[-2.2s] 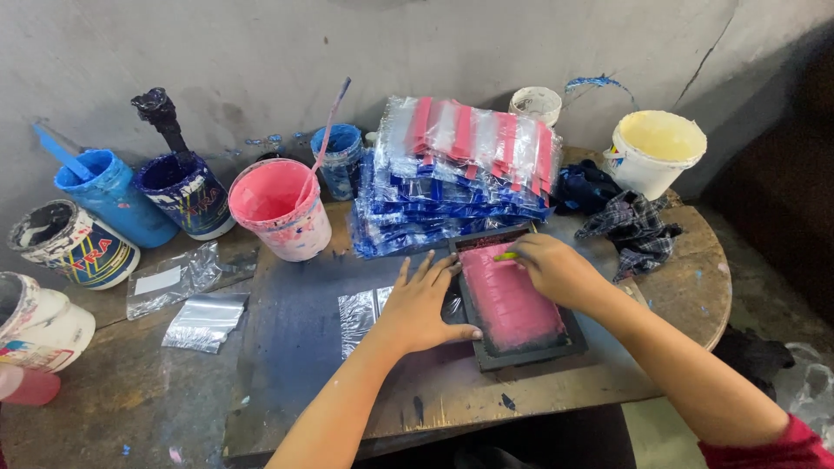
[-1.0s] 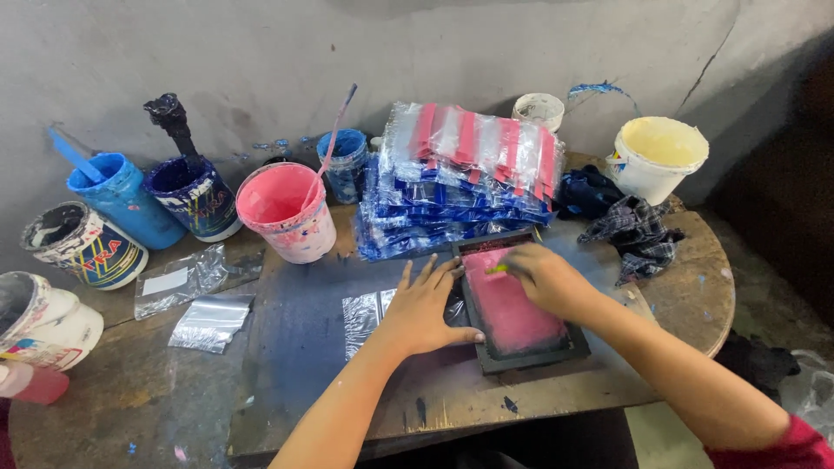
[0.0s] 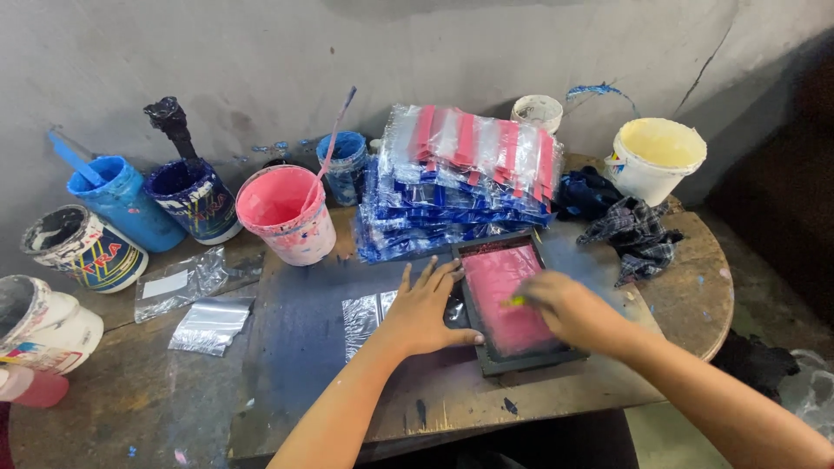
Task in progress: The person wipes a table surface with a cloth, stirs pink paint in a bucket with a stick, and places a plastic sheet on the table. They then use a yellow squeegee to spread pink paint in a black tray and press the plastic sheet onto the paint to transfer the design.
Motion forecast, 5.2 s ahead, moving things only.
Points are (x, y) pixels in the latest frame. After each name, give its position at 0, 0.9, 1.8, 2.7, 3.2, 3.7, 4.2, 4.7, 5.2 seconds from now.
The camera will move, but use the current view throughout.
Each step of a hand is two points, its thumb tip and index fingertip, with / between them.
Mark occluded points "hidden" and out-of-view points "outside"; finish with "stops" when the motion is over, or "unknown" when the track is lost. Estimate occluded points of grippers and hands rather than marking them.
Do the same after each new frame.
yellow squeegee: (515, 302) (541, 345) (520, 335) (523, 313) (512, 275) (502, 293) (527, 331) (498, 245) (504, 235)
clear plastic bag: (373, 323) (373, 323) (373, 323) (373, 323) (373, 323) (373, 323) (373, 323) (373, 323) (427, 312)
left hand: (488, 340)/(462, 276) (485, 339)/(461, 277) (488, 340)/(461, 278) (488, 340)/(462, 278) (488, 342)/(463, 278) (488, 339)/(463, 277) (490, 342)/(462, 279) (475, 320)/(459, 274) (417, 308)/(411, 296)
right hand: (538, 306)/(517, 299) (566, 345)/(542, 340) (541, 339)/(525, 334) (554, 317)/(527, 313) (531, 281)/(515, 269) (520, 293)/(499, 292) (540, 331)/(521, 333) (498, 236)/(490, 232) (536, 237)/(533, 230)

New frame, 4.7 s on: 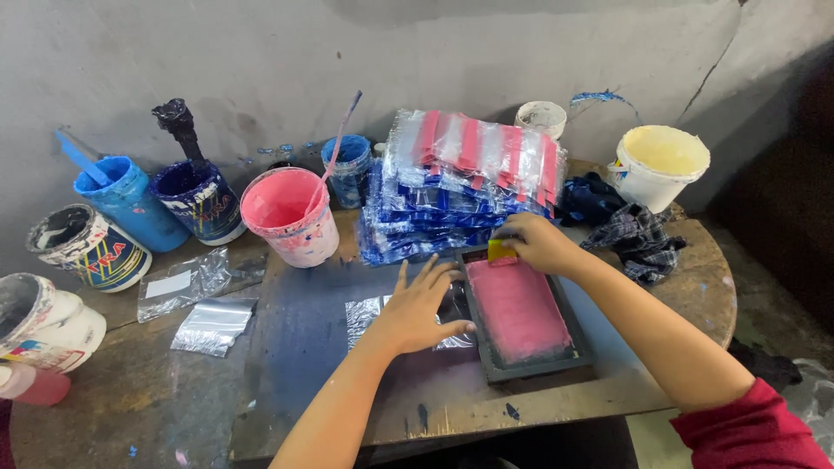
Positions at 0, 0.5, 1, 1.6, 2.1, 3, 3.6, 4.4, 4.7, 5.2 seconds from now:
yellow squeegee: (502, 250) (457, 244) stops
black screen-printing frame with pink paint: (521, 309) (521, 306) (524, 308) (524, 305) (525, 303) (528, 302) (541, 298) (477, 315) (464, 319) (454, 313)
clear plastic bag: (378, 320) (429, 316) (432, 320) (432, 322) (434, 319) (437, 322) (432, 319) (406, 331) (406, 331) (509, 297)
left hand: (478, 325)/(462, 279) (420, 312)/(413, 300) (385, 342)/(384, 316) (383, 343)/(381, 315) (384, 343)/(381, 319) (384, 343)/(384, 313) (384, 343)/(381, 317) (432, 296)/(405, 321) (417, 296)/(390, 316) (411, 294)/(382, 314)
right hand: (501, 242)/(493, 238) (539, 243)/(537, 236) (544, 266)/(552, 251) (543, 262)/(552, 247) (542, 263)/(551, 251) (549, 262)/(550, 262) (553, 256)/(560, 251) (498, 267)/(508, 256) (509, 263)/(506, 252) (516, 287)/(513, 269)

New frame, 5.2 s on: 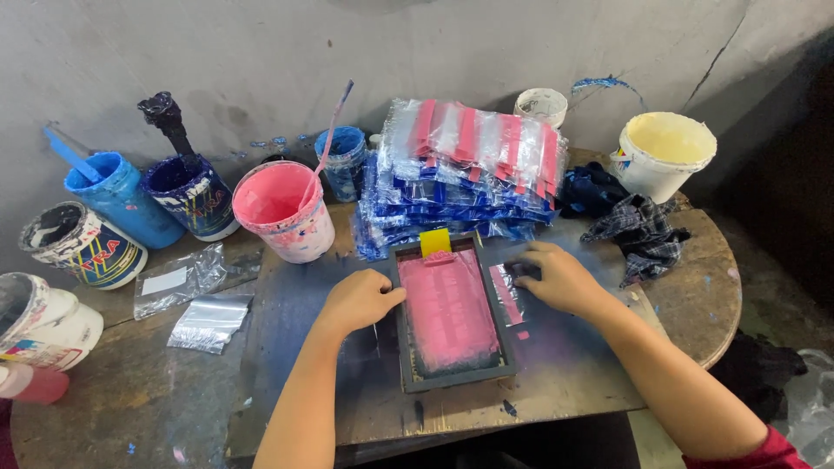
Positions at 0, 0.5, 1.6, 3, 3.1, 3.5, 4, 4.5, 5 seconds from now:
yellow squeegee: (435, 245) (435, 245) (435, 245) (435, 245) (435, 245) (435, 245) (437, 252) (435, 266) (436, 301)
black screen-printing frame with pink paint: (451, 309) (453, 309) (456, 307) (471, 307) stops
clear plastic bag: (506, 294) (509, 295) (513, 297) (515, 288) (516, 288) (405, 327) (396, 347) stops
left hand: (407, 290)/(377, 311) (409, 288)/(382, 310) (412, 286)/(385, 311) (428, 282)/(405, 310) (427, 283)/(405, 310) (422, 287)/(396, 300) (435, 354)/(415, 269) stops
right hand: (514, 282)/(512, 263) (525, 275)/(518, 253) (530, 302)/(521, 276) (514, 275)/(509, 275) (514, 277)/(509, 274) (516, 270)/(511, 267) (475, 238)/(468, 235) (469, 269)/(462, 256) (474, 307)/(468, 303)

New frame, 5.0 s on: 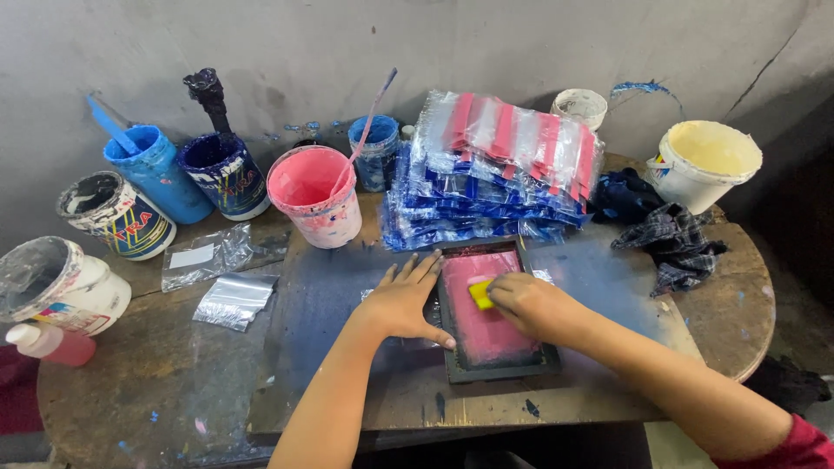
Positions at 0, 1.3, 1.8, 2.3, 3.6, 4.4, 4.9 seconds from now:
yellow squeegee: (482, 294) (498, 325) (483, 269) (490, 331) (491, 357) (494, 324) (498, 268)
left hand: (460, 348)/(440, 265) (459, 348)/(440, 263) (461, 349)/(441, 263) (458, 347)/(441, 264) (454, 350)/(436, 254) (461, 349)/(431, 278) (462, 351)/(433, 283)
right hand: (498, 305)/(492, 301) (526, 333)/(503, 325) (500, 269)/(488, 264) (522, 334)/(495, 327) (531, 353)/(489, 349) (521, 326)/(496, 319) (513, 267)/(502, 266)

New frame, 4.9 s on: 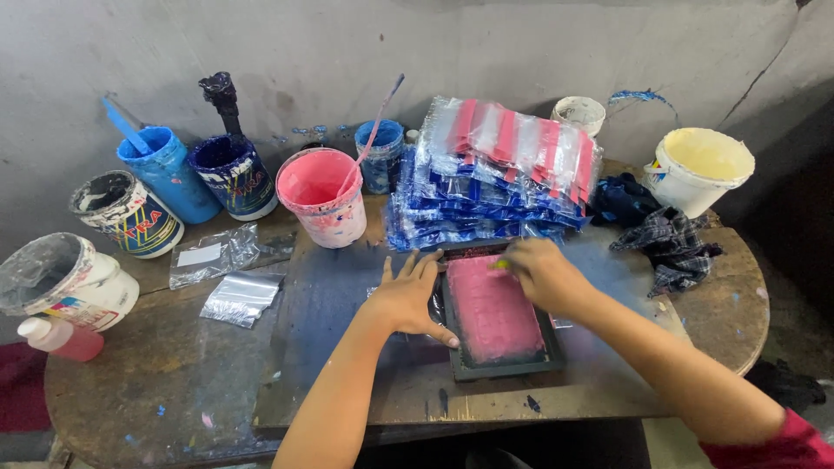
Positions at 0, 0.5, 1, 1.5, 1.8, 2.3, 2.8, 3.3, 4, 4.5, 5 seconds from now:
yellow squeegee: (500, 264) (507, 322) (493, 285) (479, 303) (497, 352) (492, 260) (505, 344) (475, 273) (497, 354) (479, 246) (476, 247)
clear plastic bag: (429, 336) (429, 336) (429, 336) (429, 336) (429, 336) (429, 336) (429, 336) (429, 336) (429, 336) (429, 336) (426, 312)
left hand: (465, 347)/(436, 282) (463, 346)/(435, 283) (464, 346)/(438, 280) (465, 345)/(435, 284) (459, 345)/(438, 258) (463, 345)/(439, 280) (463, 346)/(436, 283) (463, 346)/(437, 282) (463, 345)/(437, 281) (459, 289)/(437, 256) (422, 285)/(410, 284)
right hand: (514, 267)/(503, 267) (530, 328)/(511, 322) (503, 288)/(496, 288) (498, 303)/(474, 302) (517, 358)/(489, 348) (498, 263)/(492, 259) (522, 349)/(503, 345) (485, 271)/(474, 268) (512, 350)/(495, 347) (482, 250)/(481, 235) (479, 235)/(477, 228)

